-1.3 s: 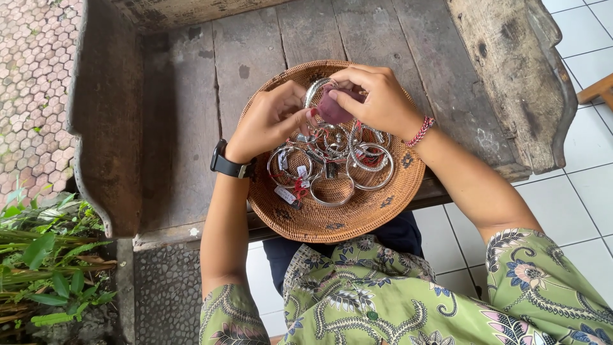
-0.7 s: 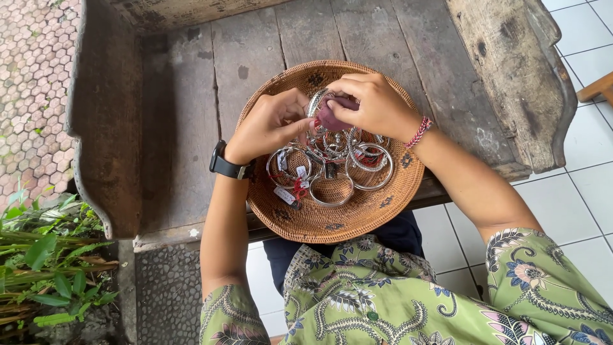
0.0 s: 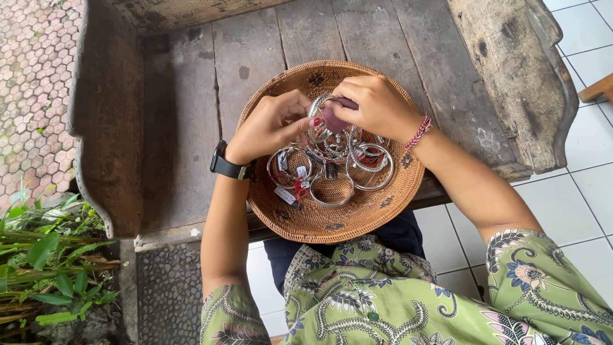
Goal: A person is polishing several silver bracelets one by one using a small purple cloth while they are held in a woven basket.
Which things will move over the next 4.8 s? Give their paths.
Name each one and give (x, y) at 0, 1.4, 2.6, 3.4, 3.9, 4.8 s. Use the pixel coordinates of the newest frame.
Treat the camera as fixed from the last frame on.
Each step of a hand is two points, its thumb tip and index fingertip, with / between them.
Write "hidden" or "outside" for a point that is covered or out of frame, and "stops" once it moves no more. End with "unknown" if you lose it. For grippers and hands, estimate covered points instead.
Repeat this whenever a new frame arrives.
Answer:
small purple polishing cloth: (336, 115) (337, 122) (340, 101) (334, 106) (334, 118) (336, 129)
wide silver bracelet: (325, 113) (326, 117) (310, 92) (318, 105) (321, 118) (320, 122)
left hand: (317, 124)/(316, 119) (317, 128)/(314, 124) (293, 100)/(294, 97) (304, 110)/(308, 108) (314, 131)/(316, 126) (321, 133)/(317, 134)
right hand: (331, 103)/(335, 103) (330, 108)/(341, 112) (335, 85)/(335, 85) (329, 90)/(329, 91) (322, 101)/(340, 120) (314, 121)/(336, 134)

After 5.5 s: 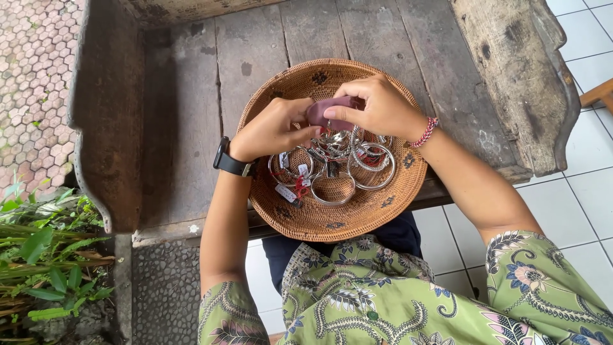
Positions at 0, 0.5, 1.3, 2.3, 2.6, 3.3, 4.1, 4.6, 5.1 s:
left hand: (320, 130)/(320, 127) (316, 126)/(316, 121) (318, 115)/(316, 120) stops
right hand: (326, 109)/(331, 110) (328, 103)/(328, 104) (329, 103)/(324, 104) (330, 101)/(325, 97) stops

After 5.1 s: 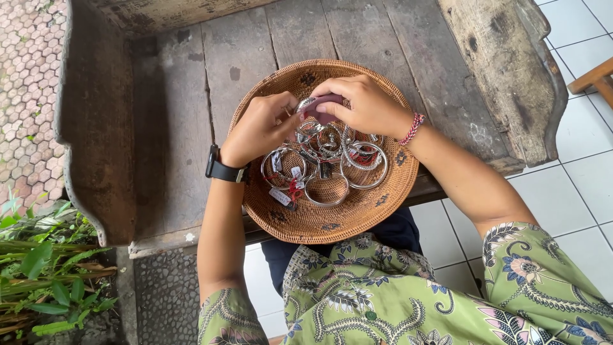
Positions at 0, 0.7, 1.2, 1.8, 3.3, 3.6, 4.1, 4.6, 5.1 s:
left hand: (303, 118)/(301, 121) (306, 125)/(307, 122) (304, 119)/(310, 92) (302, 117)/(315, 93) (292, 111)/(300, 106) (298, 113)/(304, 107) stops
right hand: (319, 105)/(311, 98) (308, 118)/(318, 117) (319, 96)/(315, 95) (318, 104)/(316, 100) (319, 105)/(322, 106) (317, 107)/(314, 103) (318, 100)/(318, 91) stops

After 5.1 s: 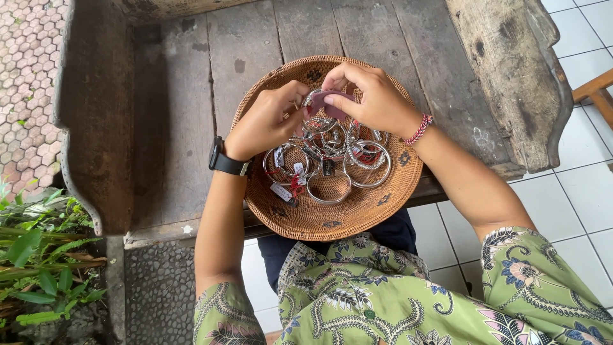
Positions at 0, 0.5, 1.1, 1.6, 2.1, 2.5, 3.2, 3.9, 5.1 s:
wide silver bracelet: (319, 103) (319, 105) (320, 105) (320, 105) (320, 105) (319, 105) (319, 106) (320, 100) (322, 119)
left hand: (307, 112)/(311, 107) (309, 113)/(311, 106) (308, 114)/(311, 107) (307, 115)/(310, 105) (308, 115)/(311, 106) (308, 114)/(309, 107) (307, 114)/(310, 106) (306, 110)/(310, 103) (317, 131)/(318, 127)
right hand: (327, 101)/(326, 89) (327, 102)/(326, 92) (327, 102)/(326, 92) (327, 103)/(326, 93) (326, 104)/(326, 94) (326, 104)/(327, 94) (326, 104)/(326, 94) (327, 100)/(322, 89) (333, 92)/(329, 101)

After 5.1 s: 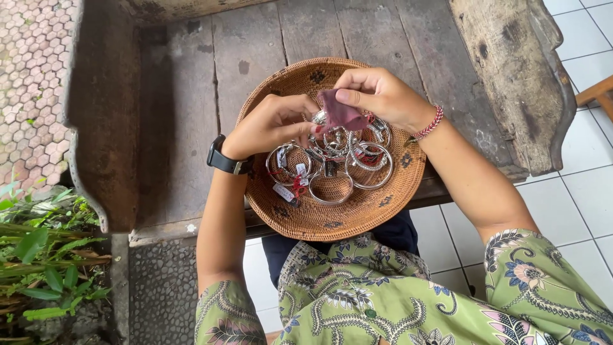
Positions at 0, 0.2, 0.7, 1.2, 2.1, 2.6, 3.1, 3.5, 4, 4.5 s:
small purple polishing cloth: (340, 110) (337, 121) (348, 128) (347, 111) (338, 112) (340, 109) (339, 103) (337, 111) (335, 111) (345, 91)
wide silver bracelet: (324, 119) (321, 125) (325, 124) (321, 105) (319, 118) (316, 105) (318, 102) (317, 111) (317, 110) (321, 88)
left hand: (319, 131)/(320, 127) (320, 133)/(319, 132) (319, 131)/(322, 132) (314, 113)/(320, 116) (320, 125)/(307, 133) (312, 110)/(300, 116) (309, 106)/(301, 120) (310, 115)/(310, 122) (312, 114)/(314, 119) (312, 105)/(316, 104)
right hand: (335, 92)/(331, 101) (326, 116)/(330, 123) (341, 118)/(328, 121) (344, 96)/(336, 108) (327, 111)/(331, 112) (334, 96)/(330, 105) (336, 95)/(327, 98) (328, 106)/(328, 111) (326, 102)/(332, 114) (345, 74)/(340, 103)

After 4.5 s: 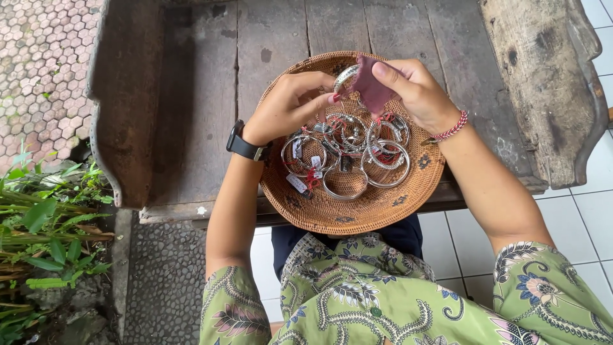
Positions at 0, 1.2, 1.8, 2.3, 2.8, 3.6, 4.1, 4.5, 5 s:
small purple polishing cloth: (372, 85) (369, 80) (363, 91) (361, 89) (363, 88) (358, 87) (353, 91) (349, 97) (361, 86)
wide silver bracelet: (349, 80) (353, 56) (352, 82) (350, 75) (352, 69) (350, 75) (353, 77) stops
left hand: (338, 97)/(342, 96) (332, 56)/(332, 45) (336, 75)/(358, 56) (337, 80)/(336, 80) (336, 83)/(335, 86) (330, 89)/(335, 86) (331, 85)/(332, 80) (339, 86)/(329, 84) (341, 88)/(340, 81)
right hand: (375, 68)/(365, 97) (368, 66)/(363, 78) (356, 94)/(350, 84) (354, 91)/(354, 84) (354, 87)/(360, 79) (361, 77)/(369, 87) (355, 90)/(348, 77) (351, 94)/(345, 94) (356, 85)/(371, 79)

